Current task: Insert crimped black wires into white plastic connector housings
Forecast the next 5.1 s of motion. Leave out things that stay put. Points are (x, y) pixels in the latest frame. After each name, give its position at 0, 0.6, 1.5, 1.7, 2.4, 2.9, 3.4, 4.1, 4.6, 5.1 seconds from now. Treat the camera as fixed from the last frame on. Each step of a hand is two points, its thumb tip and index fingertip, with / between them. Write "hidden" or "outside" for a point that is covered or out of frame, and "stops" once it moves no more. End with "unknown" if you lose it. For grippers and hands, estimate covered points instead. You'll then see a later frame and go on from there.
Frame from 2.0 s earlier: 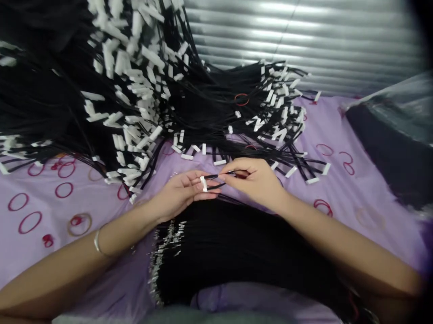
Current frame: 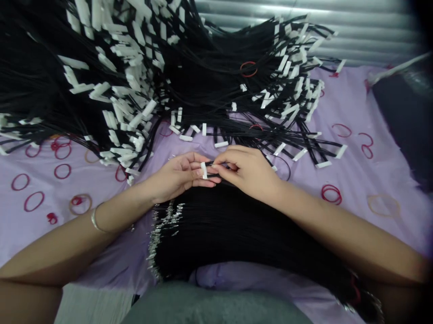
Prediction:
white connector housing with black wires: (204, 171) (200, 170) (205, 174) (207, 189) (178, 278) (183, 246) (181, 241) (183, 238) stops
crimped black wire: hidden hidden hidden hidden outside (202, 244) (206, 237) stops
left hand: (210, 175)/(209, 167) (207, 171)/(208, 164) (210, 178)/(213, 164) (213, 192)/(216, 173) (189, 284)/(195, 253) (190, 257)/(194, 234) (190, 249)/(192, 230) (191, 246)/(193, 227) (191, 244)/(194, 226) (193, 243)/(195, 224)
right hand: (214, 169)/(214, 171) (274, 236)/(262, 214) (186, 265)/(190, 256) (183, 253)/(185, 246) outside (204, 245)/(203, 249) (214, 240)/(211, 250) stops

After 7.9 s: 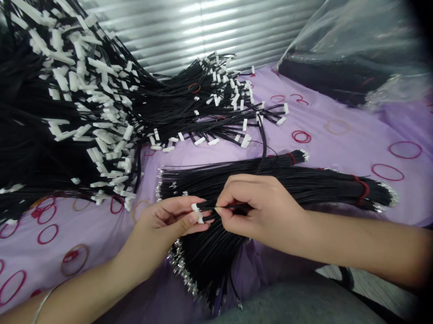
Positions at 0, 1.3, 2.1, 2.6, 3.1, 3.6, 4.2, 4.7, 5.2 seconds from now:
white connector housing with black wires: (198, 213) (192, 208) (185, 210) (188, 208) stops
left hand: (207, 214)/(204, 202) (200, 208)/(197, 197) (195, 210)/(191, 198) (196, 209)/(193, 196) (196, 208)/(193, 196) stops
right hand: (223, 205)/(223, 215) (202, 253)/(210, 253) (214, 208)/(219, 216) (219, 203)/(219, 211) (218, 203)/(220, 212) (219, 205)/(219, 215) (219, 207)/(221, 218) (217, 202)/(221, 213) (217, 203)/(220, 213)

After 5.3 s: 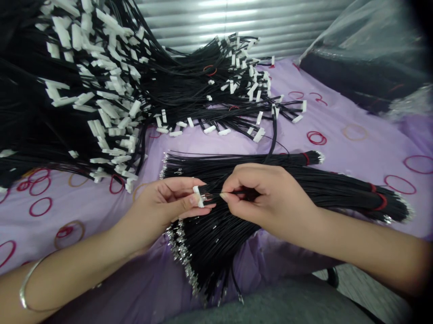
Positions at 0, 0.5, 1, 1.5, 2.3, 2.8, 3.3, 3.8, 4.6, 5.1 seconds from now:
crimped black wire: (219, 194) (217, 195) (213, 199) (211, 197) (214, 192) (212, 193) (209, 194) (208, 195) (210, 195) (205, 194)
right hand: (228, 194)/(229, 205) (225, 193)/(226, 200) (218, 197)/(219, 201) (215, 197)/(221, 206) (219, 193)/(218, 198) (217, 193)/(216, 201) (212, 196)/(211, 199) (217, 197)/(214, 200) (214, 195)/(214, 195) (208, 197)/(206, 198)

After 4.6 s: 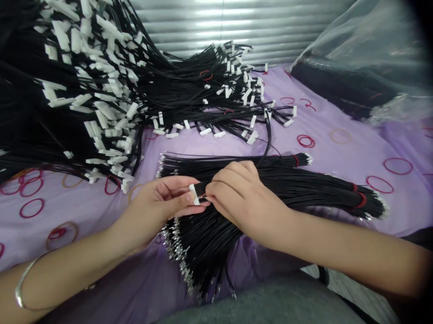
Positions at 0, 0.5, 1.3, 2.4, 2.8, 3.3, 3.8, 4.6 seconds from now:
white connector housing with black wires: (194, 194) (193, 194) (192, 194) (193, 194) (191, 195) hidden (201, 152) (178, 179)
right hand: (209, 195)/(209, 195) (203, 196)/(201, 198) (217, 204)/(211, 207) (212, 194)/(209, 200) (237, 203)/(229, 182) (285, 163)/(264, 145) unknown

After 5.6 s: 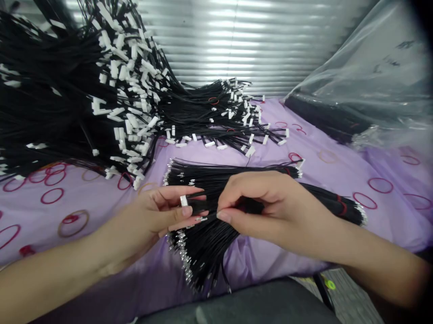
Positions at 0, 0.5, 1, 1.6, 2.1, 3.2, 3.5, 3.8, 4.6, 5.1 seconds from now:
crimped black wire: (216, 214) (208, 204) (207, 206) (208, 205) (208, 207) (201, 206) (198, 208) (195, 208) (200, 208) hidden
right hand: (217, 214)/(222, 222) (214, 205)/(220, 216) (212, 206)/(221, 219) (213, 205)/(222, 218) (214, 206)/(221, 218) (207, 204)/(207, 214) (204, 205)/(201, 212) (200, 206)/(200, 214) (204, 207)/(206, 215) (204, 213)/(200, 196)

